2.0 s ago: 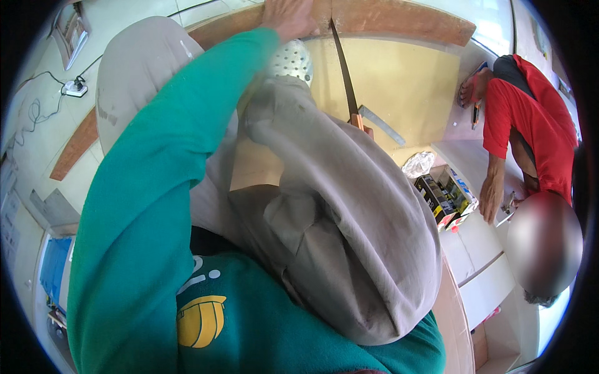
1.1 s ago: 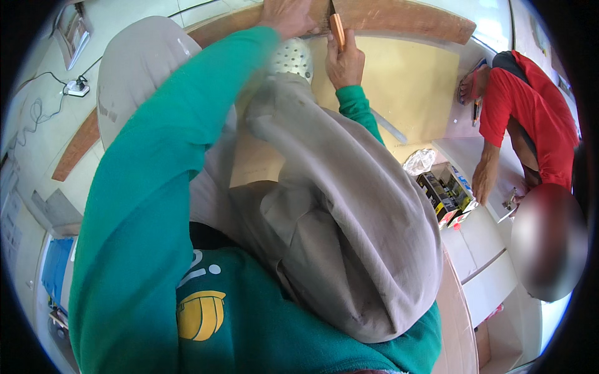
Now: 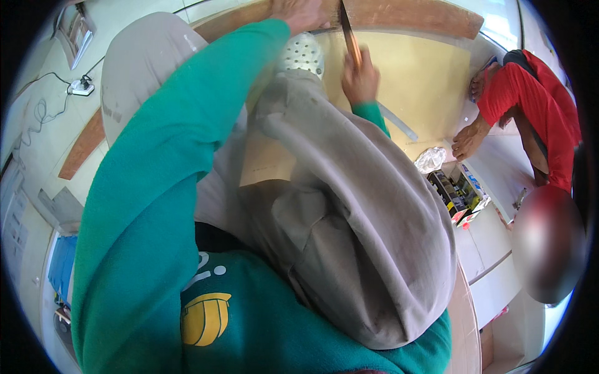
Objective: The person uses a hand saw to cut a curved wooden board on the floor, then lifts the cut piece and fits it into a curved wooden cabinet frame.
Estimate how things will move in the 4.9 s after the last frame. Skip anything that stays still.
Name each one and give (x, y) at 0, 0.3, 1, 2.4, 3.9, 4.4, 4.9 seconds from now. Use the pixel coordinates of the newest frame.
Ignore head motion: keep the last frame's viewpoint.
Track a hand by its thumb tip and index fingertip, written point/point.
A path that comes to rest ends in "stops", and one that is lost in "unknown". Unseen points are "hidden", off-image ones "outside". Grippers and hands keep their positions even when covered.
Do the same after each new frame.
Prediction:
hand saw with orange handle: (346, 26) (354, 58) (363, 91) (354, 62) (344, 17) (342, 7) (346, 37)
right hand: (348, 63)/(355, 59) (352, 84)/(359, 83) (359, 115)/(362, 114) (351, 87)/(357, 86) (343, 54)/(352, 52) (338, 37)/(348, 34) (345, 71)/(352, 71)

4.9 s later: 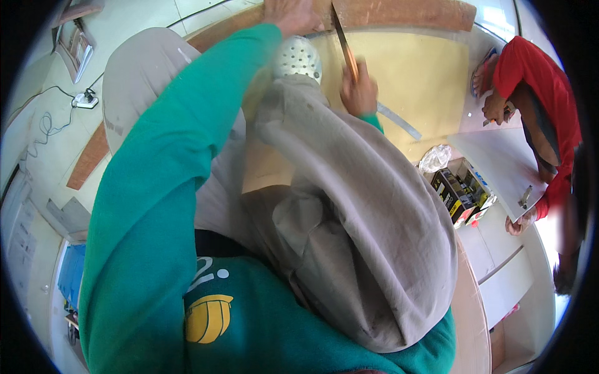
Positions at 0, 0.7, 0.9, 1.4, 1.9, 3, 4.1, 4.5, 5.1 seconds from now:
hand saw with orange handle: (343, 39) (346, 55) (349, 57) (359, 93) (362, 101) (358, 101) (357, 99) (345, 37) (351, 62)
long wooden board: (201, 38) (204, 35) (204, 33) (217, 30) (220, 26) (214, 28) stops
right hand: (344, 73)/(351, 72) (349, 82)/(355, 81) (352, 85)/(358, 85) (359, 114)/(366, 112) (360, 120)/(366, 114) (358, 120)/(363, 114) (357, 117)/(362, 113) (347, 70)/(354, 68) (352, 91)/(358, 87)

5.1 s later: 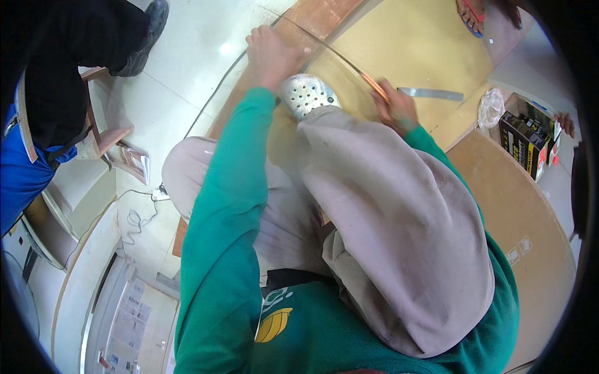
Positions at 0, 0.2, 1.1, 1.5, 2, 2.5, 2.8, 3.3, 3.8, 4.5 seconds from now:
hand saw with orange handle: (354, 67) (355, 69) (346, 59) (361, 73) (373, 84) (359, 72) (356, 71) (360, 79) (352, 72) (322, 45)
short wooden board piece: (326, 12) (326, 12) (326, 12) (326, 12) (342, 8) (346, 15) (335, 7) (325, 6) (334, 17) (340, 15)
long wooden board: (221, 118) (220, 120) (221, 120) (222, 123) (268, 93) stops
left hand: (307, 50)/(272, 34) (307, 51)/(270, 33) (307, 50)/(272, 34) (308, 51)/(271, 33) (339, 25)/outside (327, 12)/outside (322, 2)/outside (326, 8)/outside (330, 25)/outside (329, 22)/outside
right hand: (371, 92)/(375, 85) (370, 93)/(373, 84) (364, 84)/(369, 79) (381, 100)/(386, 97) (391, 111)/(396, 106) (374, 96)/(379, 92) (372, 96)/(376, 90) (377, 108)/(381, 100) (367, 95)/(369, 88) (342, 72)/(344, 65)

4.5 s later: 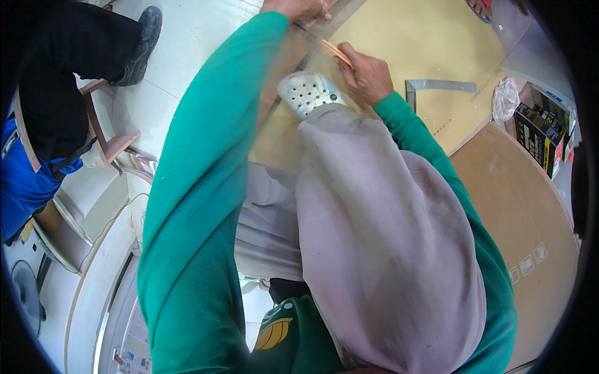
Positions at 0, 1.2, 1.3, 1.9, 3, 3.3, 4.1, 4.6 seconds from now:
hand saw with orange handle: (318, 39) (361, 66) (360, 64) (367, 91) stops
short wooden board piece: (329, 5) outside outside outside outside outside outside (214, 31)
left hand: (326, 14)/outside outside/(308, 10) (270, 2)/(303, 13) (277, 38)/(296, 29) (368, 8)/outside outside outside (157, 20)/(213, 6)
right hand: (344, 67)/(346, 59) (380, 85)/(386, 68) (380, 72)/(386, 57) outside (388, 2)/outside outside outside (250, 11)/(240, 10)

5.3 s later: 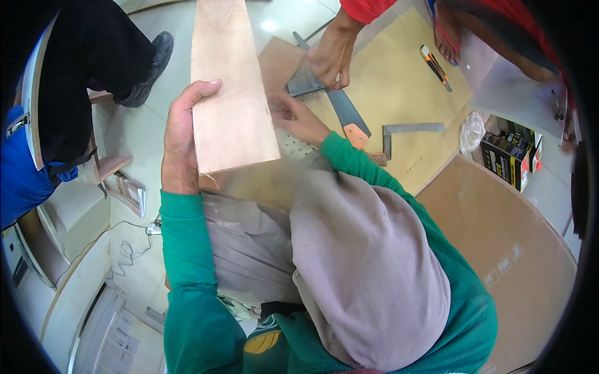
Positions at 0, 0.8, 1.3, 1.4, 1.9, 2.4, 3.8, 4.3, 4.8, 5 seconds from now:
hand saw with orange handle: (344, 111) (344, 111) (344, 111) (344, 111) (344, 111) (344, 111) (343, 113) (377, 119) (385, 100) (388, 104)
short wooden board piece: (229, 84) (264, 65) (340, 49) (340, 48) (361, 53) (350, 58) (233, 91) (258, 82) (226, 89) (205, 125)
long wooden board: (223, 180) (223, 180) (223, 180) (223, 180) (161, 251) (168, 263) hidden (130, 277) stops
left hand: (215, 82)/(233, 80) (285, 100)/(263, 53) (199, 151)/(177, 129) (215, 155)/(197, 137) (205, 202)/(186, 188) (182, 256)/(164, 242) (209, 76)/(219, 85) (234, 70)/(245, 78) (200, 94)/(206, 103) (179, 132)/(183, 140)
right hand: (266, 119)/(267, 105) (371, 96)/(359, 95) (352, 47)/(350, 32) (351, 50)/(351, 34) (370, 64)/(374, 54) (364, 85)/(367, 62) (356, 162)/(364, 153) (383, 165)/(390, 160) (374, 162)/(380, 159) (386, 157)/(393, 156)

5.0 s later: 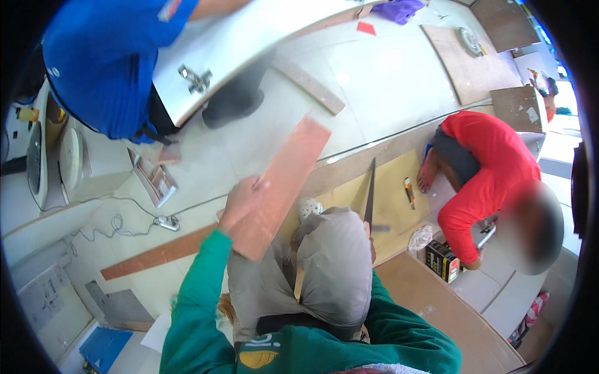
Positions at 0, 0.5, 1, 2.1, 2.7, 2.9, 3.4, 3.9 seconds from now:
hand saw with orange handle: (370, 208) (396, 191) (465, 113) (460, 65) (464, 33) (462, 29) (459, 32) (459, 38)
short wooden board piece: (281, 187) (330, 208) (473, 121) (455, 70) (461, 41) (460, 38) (459, 40) (458, 47)
left hand: (267, 183)/(259, 185) (318, 215)/(305, 213) (501, 127)/(470, 127) (337, 6)/(336, 3) (355, 12)/(345, 15) (353, 15)/(351, 20) outside/(343, 2) (318, 3)/(305, 2)
right hand: (356, 240)/(361, 240) (387, 223)/(380, 230) (475, 137)/(468, 139) (475, 67)/(474, 81) (477, 38)/(478, 50) (476, 34)/(478, 47) (475, 37)/(476, 49) (474, 44)/(473, 54)

